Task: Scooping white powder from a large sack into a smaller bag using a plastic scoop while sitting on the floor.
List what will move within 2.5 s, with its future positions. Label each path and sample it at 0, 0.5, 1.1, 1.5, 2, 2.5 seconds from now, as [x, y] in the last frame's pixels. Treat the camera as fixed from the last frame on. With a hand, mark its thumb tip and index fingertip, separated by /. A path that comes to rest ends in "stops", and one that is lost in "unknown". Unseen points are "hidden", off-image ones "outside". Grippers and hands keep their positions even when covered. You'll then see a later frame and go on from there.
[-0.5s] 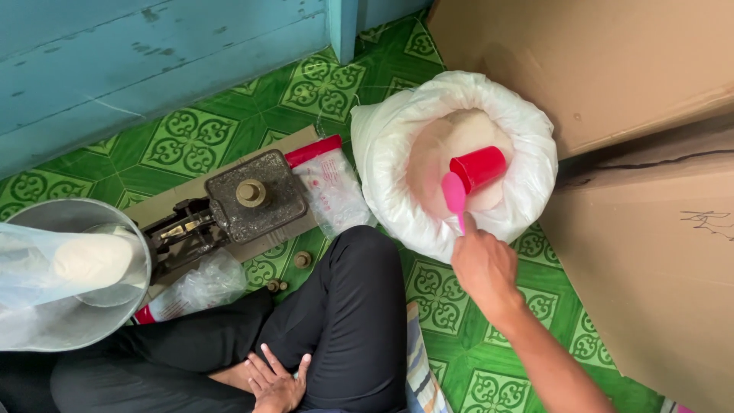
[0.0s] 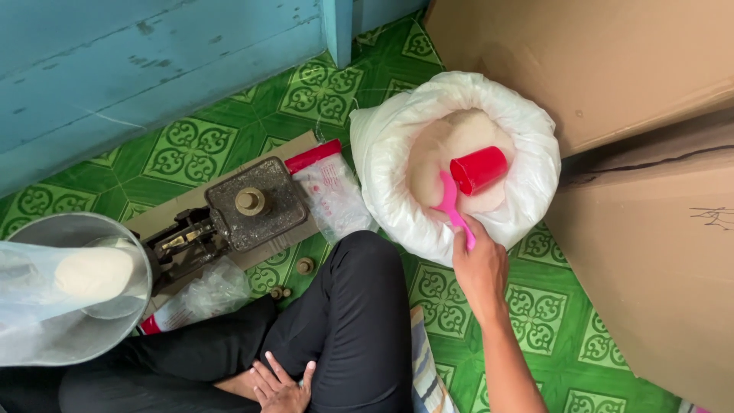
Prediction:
right hand: [461, 234]/[463, 216] [464, 248]/[473, 229] [458, 246]/[462, 227] [461, 248]/[456, 229] [449, 251]/[459, 230] [448, 252]/[459, 231]

